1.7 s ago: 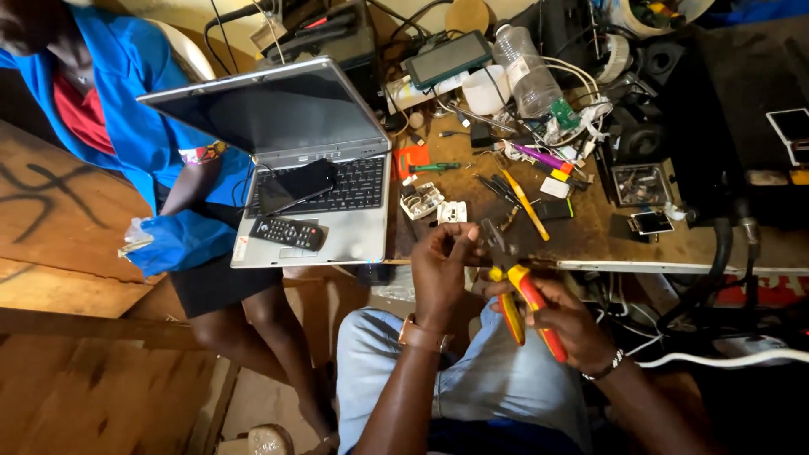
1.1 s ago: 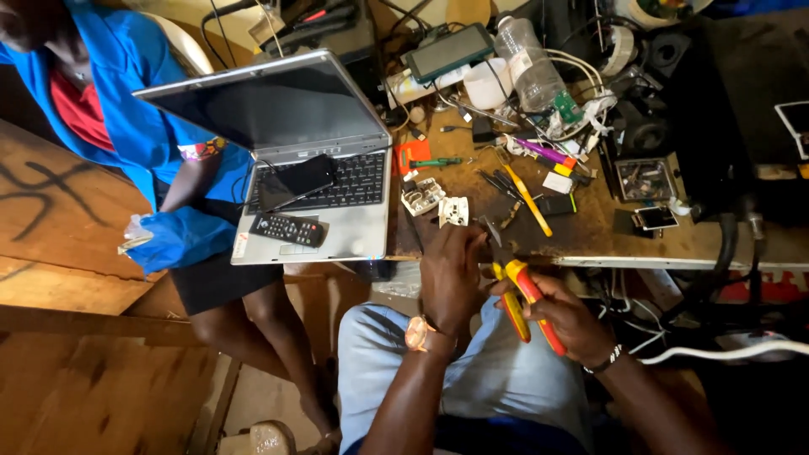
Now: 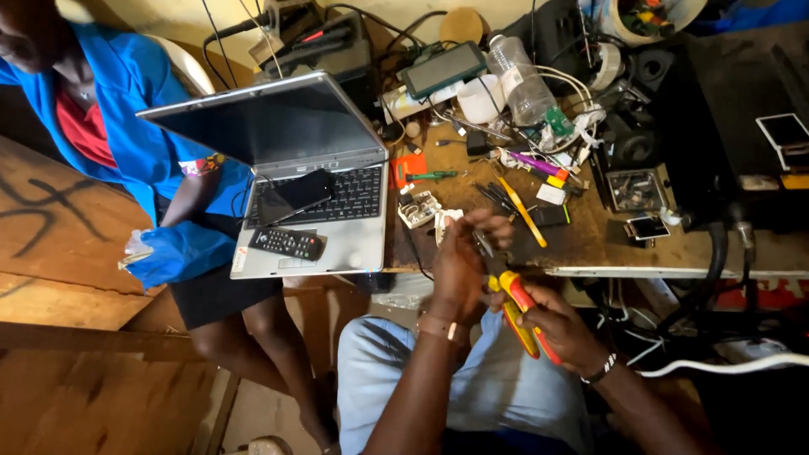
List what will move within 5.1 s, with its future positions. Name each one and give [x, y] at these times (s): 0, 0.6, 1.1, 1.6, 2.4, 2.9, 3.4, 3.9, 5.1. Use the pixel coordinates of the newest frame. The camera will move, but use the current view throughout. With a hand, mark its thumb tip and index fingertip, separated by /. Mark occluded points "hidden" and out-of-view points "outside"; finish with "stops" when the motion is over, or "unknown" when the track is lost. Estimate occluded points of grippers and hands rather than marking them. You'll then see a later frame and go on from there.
red and yellow pliers: [512, 289] [507, 293] [507, 294] [506, 292] [504, 293] [512, 285] [567, 254] [583, 239] [618, 226]
tiny metal screw terminal: hidden [482, 242] [470, 247] [467, 249] [463, 252] hidden hidden hidden hidden
left hand: [448, 220]/[484, 218] [481, 228]/[490, 223] [451, 244]/[484, 229] [452, 241]/[492, 223] [447, 240]/[480, 237] [447, 245]/[482, 210] [441, 253]/[482, 205] [445, 254]/[479, 219] [428, 261]/[486, 230]
right hand: [519, 319]/[496, 296] [512, 320]/[497, 299] [512, 324]/[508, 320] [519, 324]/[520, 320] [520, 321]/[517, 306] [520, 313]/[516, 266] [555, 264]/[582, 234] [574, 258]/[607, 225] [481, 301]/[474, 295]

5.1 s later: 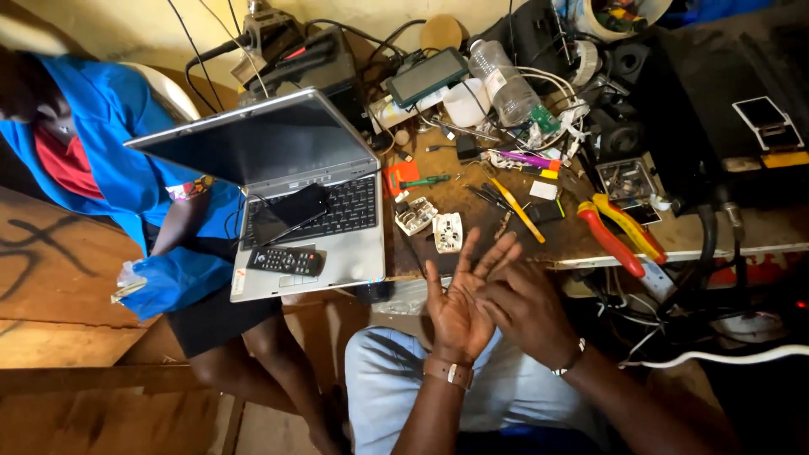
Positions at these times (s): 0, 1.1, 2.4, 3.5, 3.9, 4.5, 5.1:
tiny metal screw terminal: hidden [542, 240] [544, 239] [531, 236] [533, 238] [531, 241] [529, 254]
left hand: [424, 264]/[479, 228] [505, 263]/[502, 257] [513, 187]/[504, 185] [529, 236]/[530, 231] [529, 237]/[529, 232] [527, 244]/[535, 228] [531, 256]/[533, 241]
right hand: [480, 298]/[473, 293] [546, 241]/[546, 238] [549, 237]/[548, 234] [536, 245]/[534, 238] [535, 246]/[534, 239] [532, 249]/[535, 242] [528, 246]/[528, 253]

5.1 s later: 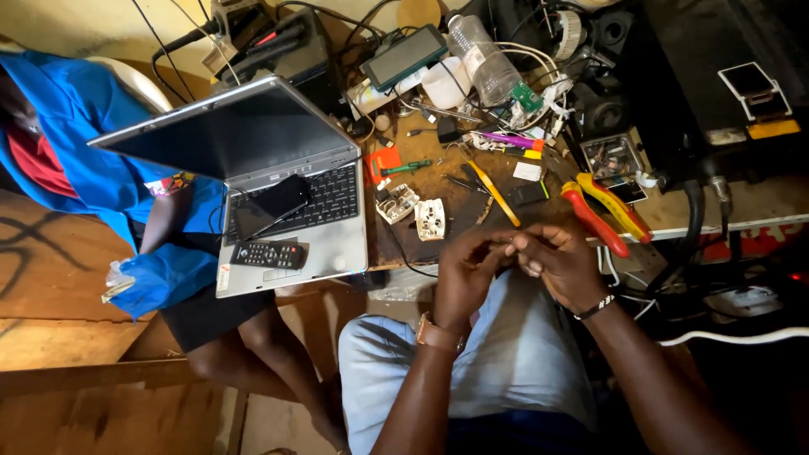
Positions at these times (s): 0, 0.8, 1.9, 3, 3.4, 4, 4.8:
left hand: [514, 246]/[516, 231] [511, 247]/[510, 239] [495, 253]/[497, 241] [513, 184]/[524, 173] [523, 153]/[517, 147] [515, 165]/[500, 159] [516, 171]/[501, 158]
right hand: [513, 235]/[513, 243] [524, 234]/[516, 255] [508, 243]/[505, 240] [498, 253]/[499, 248] stops

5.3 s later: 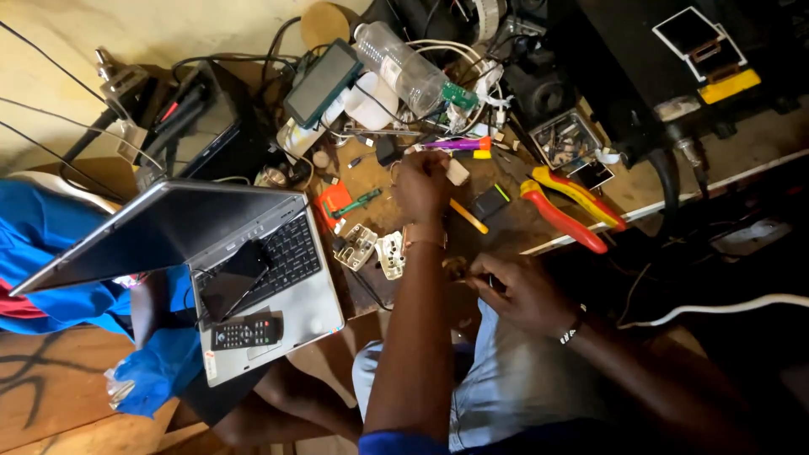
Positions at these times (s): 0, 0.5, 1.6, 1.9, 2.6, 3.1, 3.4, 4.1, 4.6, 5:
brass contact strip: hidden hidden [443, 234] [461, 266] [464, 279] [464, 279] [462, 287] stops
left hand: [443, 165]/[446, 159] [442, 162]/[443, 159] [447, 241]/[428, 229] [451, 268]/[443, 254] [462, 294]/[454, 274] [460, 292]/[453, 273] [466, 297]/[464, 275] [457, 301]/[449, 279] [447, 299]/[435, 280] [454, 299]/[440, 278]
right hand: [472, 282]/[471, 278] [474, 283]/[471, 277] [482, 257]/[481, 250] [497, 240]/[489, 239] [477, 267]/[471, 261] [476, 270]/[471, 264] [466, 282]/[466, 276] [467, 290]/[463, 283] [467, 295]/[464, 287] [466, 294]/[469, 289]

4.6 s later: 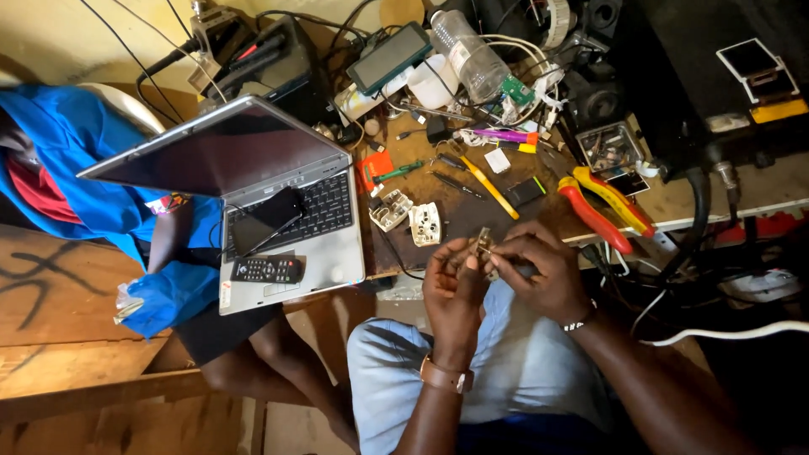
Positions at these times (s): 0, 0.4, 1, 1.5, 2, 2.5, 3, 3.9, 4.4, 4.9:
brass contact strip: [482, 245] [485, 248] [485, 247] [487, 248] [487, 247] [483, 250] [482, 252] [484, 252] [484, 255] [486, 261]
left hand: [472, 261]/[463, 244] [479, 262]/[467, 244] [479, 266]/[472, 247] [479, 263]/[478, 247] [483, 263]/[474, 242] [487, 265]/[474, 244] [492, 268]/[475, 245] [483, 265]/[478, 248] [480, 266]/[477, 250] [482, 269]/[483, 253]
right hand: [493, 258]/[493, 250] [494, 256]/[498, 252] [493, 255]/[498, 246] [492, 256]/[491, 248] [500, 254]/[498, 234] [493, 257]/[493, 246] [492, 255]/[492, 253] [493, 258]/[495, 257] stops

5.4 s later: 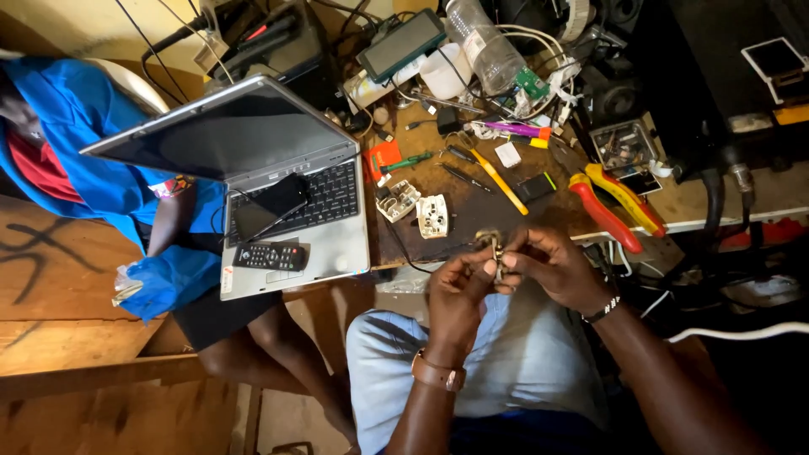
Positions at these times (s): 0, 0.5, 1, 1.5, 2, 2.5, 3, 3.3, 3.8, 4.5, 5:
brass contact strip: [497, 257] [497, 245] [481, 235] [486, 230] [484, 232] [482, 234] [487, 234] [486, 234] [481, 232] [481, 223] [481, 224]
small black screwdriver: [461, 154] [461, 154] [461, 154] [453, 168] [484, 202] [526, 248] [524, 251] [522, 250] [512, 253] [518, 242] [522, 242]
left hand: [493, 265]/[495, 252] [493, 255]/[495, 241] [474, 233]/[478, 223] [482, 232]/[486, 221] [475, 229]/[486, 212] [475, 232]/[488, 213] [484, 233]/[498, 218] [480, 233]/[497, 218] [472, 230]/[488, 221] [482, 237]/[487, 211] [487, 237]/[483, 209]
right hand: [509, 257]/[509, 258] [502, 249]/[507, 253] [508, 221]/[500, 211] [453, 164]/[466, 156] [531, 194]/[531, 190] [509, 249]/[501, 238] [507, 244]/[497, 236] [507, 242]/[494, 234] [495, 240]/[483, 232] [492, 235]/[488, 228] [499, 234]/[495, 227]

